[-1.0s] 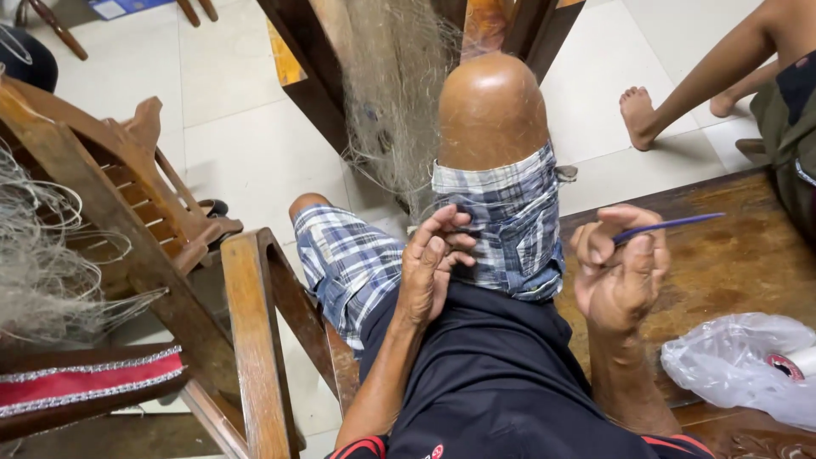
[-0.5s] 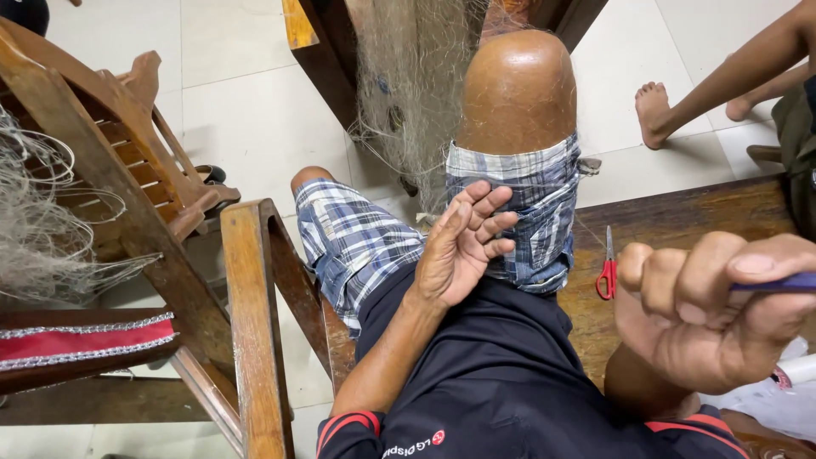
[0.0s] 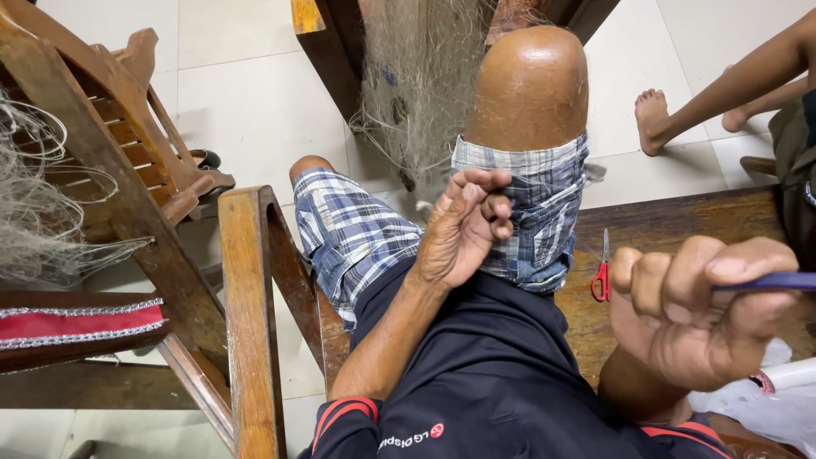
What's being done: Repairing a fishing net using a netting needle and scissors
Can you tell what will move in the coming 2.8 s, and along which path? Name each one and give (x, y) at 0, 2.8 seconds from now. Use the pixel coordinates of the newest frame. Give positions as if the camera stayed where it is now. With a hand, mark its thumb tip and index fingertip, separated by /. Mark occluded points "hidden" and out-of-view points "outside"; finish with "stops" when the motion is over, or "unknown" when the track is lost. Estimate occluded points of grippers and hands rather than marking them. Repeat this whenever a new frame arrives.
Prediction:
left hand: (473, 190)/(485, 180) (448, 202)/(457, 192)
right hand: (783, 302)/(721, 280) (675, 87)/(688, 21)

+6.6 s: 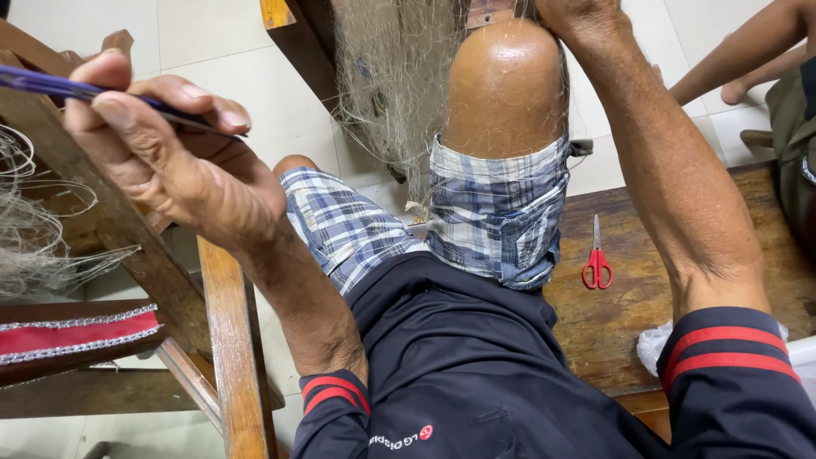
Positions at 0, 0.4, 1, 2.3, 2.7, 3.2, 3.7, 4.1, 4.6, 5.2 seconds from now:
blue netting needle: (112, 97) (139, 99) (162, 118) (399, 141) (430, 179) (461, 205) (486, 208) (478, 210) (513, 204) (499, 206)
translucent nylon fishing net: hidden (395, 79) (403, 75) (411, 59) (405, 63) (400, 72) (402, 70) (398, 79) (406, 69) (407, 64)
left hand: (113, 104)/(124, 68) (156, 111)/(161, 76) (175, 129)/(181, 102) (408, 153)/(417, 139) (434, 185)/(432, 167) (470, 206)/(468, 198) (490, 212)/(486, 204) (484, 212)/(481, 204) (520, 211)/(518, 202) (507, 207)/(510, 200)

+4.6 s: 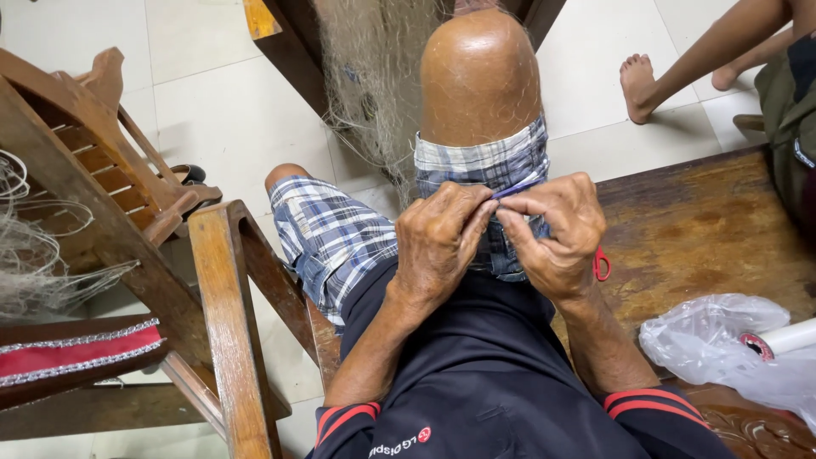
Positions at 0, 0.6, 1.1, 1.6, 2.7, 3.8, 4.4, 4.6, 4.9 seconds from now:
blue netting needle: (487, 198) (474, 200) (498, 197) (503, 203) (514, 216) (512, 217) (513, 220) (505, 234) (489, 240)
left hand: (495, 204)/(492, 195) (481, 201)/(484, 194) (505, 201)/(504, 193) (512, 205)/(511, 198) (516, 218)/(520, 211) (520, 219)/(522, 214) (519, 225)/(523, 219) (510, 236)/(515, 233) (496, 239)/(501, 237)
right hand: (501, 208)/(506, 204) (527, 162)/(548, 152) (537, 166)/(542, 174) (527, 149)/(539, 145) (556, 171)/(555, 178) (542, 168)/(551, 151) (597, 171)/(580, 170) (583, 179)/(565, 174) (560, 186)/(546, 179)

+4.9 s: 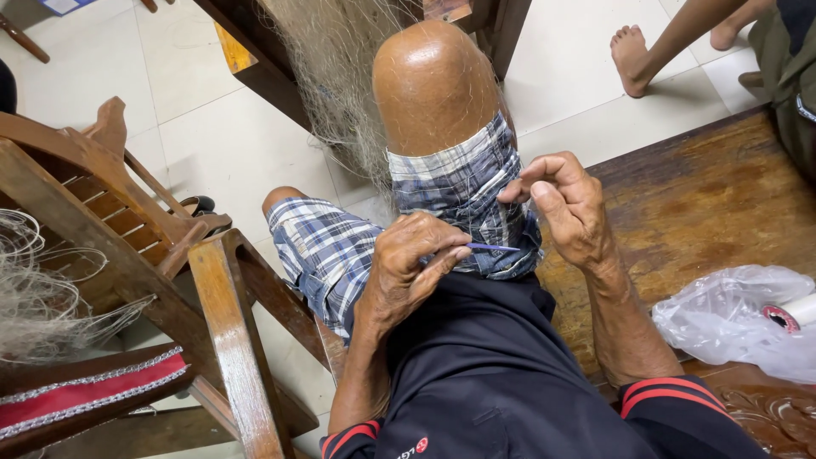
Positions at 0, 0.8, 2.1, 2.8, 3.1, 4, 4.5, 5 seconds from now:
blue netting needle: (462, 246) (450, 246) (425, 223) (449, 216) (449, 215) (466, 205) (484, 204) (486, 203)
left hand: (468, 244)/(473, 242) (459, 242)/(463, 241) (432, 222)/(435, 216) (457, 215)/(460, 210) (455, 216)/(459, 209) (473, 209)/(473, 202) (488, 207)/(486, 200) (489, 206)/(488, 200)
right hand: (532, 183)/(519, 177) (505, 197)/(520, 177) (502, 211)/(502, 191) (527, 195)/(530, 179) (530, 183)/(527, 165) (528, 188)/(529, 190) stops

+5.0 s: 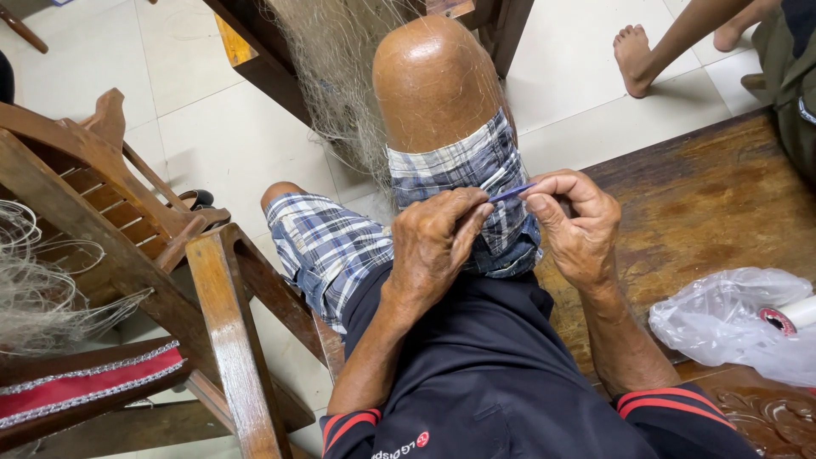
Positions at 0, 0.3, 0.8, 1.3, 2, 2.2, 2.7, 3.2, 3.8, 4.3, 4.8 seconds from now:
blue netting needle: (486, 201) (494, 197) (511, 188) (568, 171) (620, 179) (588, 223) (489, 282) hidden hidden hidden hidden
translucent nylon fishing net: (335, 74) (334, 76) (327, 91) (321, 104) (327, 88) (330, 83) (332, 80) stops
left hand: (489, 205)/(488, 198) (494, 202)/(494, 193) (495, 206)/(489, 191) (472, 206)/(474, 210) (463, 207)/(461, 207) (473, 225)/(476, 214) (465, 225)/(481, 217) (485, 220)/(483, 219) (478, 211)/(480, 220) (479, 221)/(480, 219) (473, 211)/(480, 215)
right hand: (530, 193)/(530, 194) (540, 186)/(533, 184) (571, 168)/(561, 167) (640, 185)/(642, 179) (688, 145)/(663, 138) (634, 184)/(615, 181) (489, 281)/(477, 274) (448, 306)/(437, 292) (441, 313)/(429, 300) (430, 317)/(419, 308) (493, 263)/(473, 260)

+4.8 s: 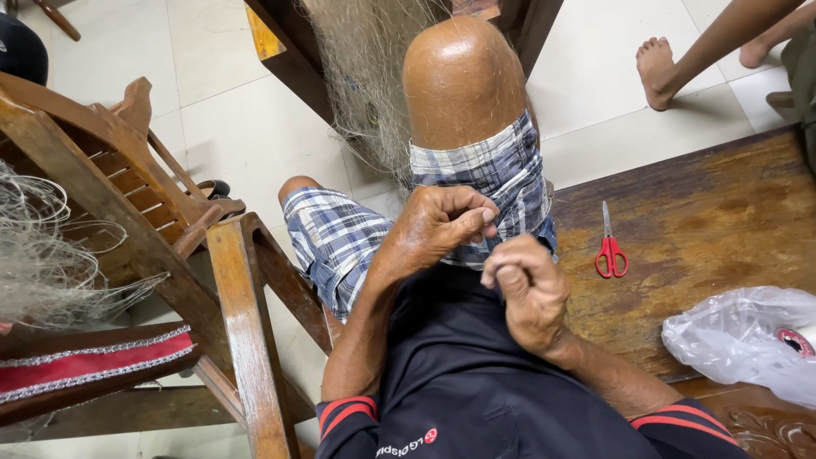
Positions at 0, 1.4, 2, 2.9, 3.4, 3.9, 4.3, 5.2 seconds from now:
blue netting needle: hidden (503, 217) (501, 215) (600, 205) (612, 256) (577, 267) (563, 276) (581, 270)
translucent nylon fishing net: (365, 74) (362, 79) (358, 82) (353, 79) (359, 65) (364, 56) stops
left hand: (492, 213)/(499, 217) (494, 208)/(503, 211) (498, 213)/(506, 203) (497, 207)/(496, 186) (467, 172)/(473, 159) (490, 171)/(495, 163) (490, 163)/(498, 149) (522, 154)/(520, 149)
right hand: (511, 265)/(490, 261) (508, 224)/(523, 204) (503, 216)/(503, 208) (651, 175)/(636, 165) (649, 225)/(631, 220) (581, 222)/(560, 210) (541, 237)/(519, 230) (541, 241)/(531, 247)

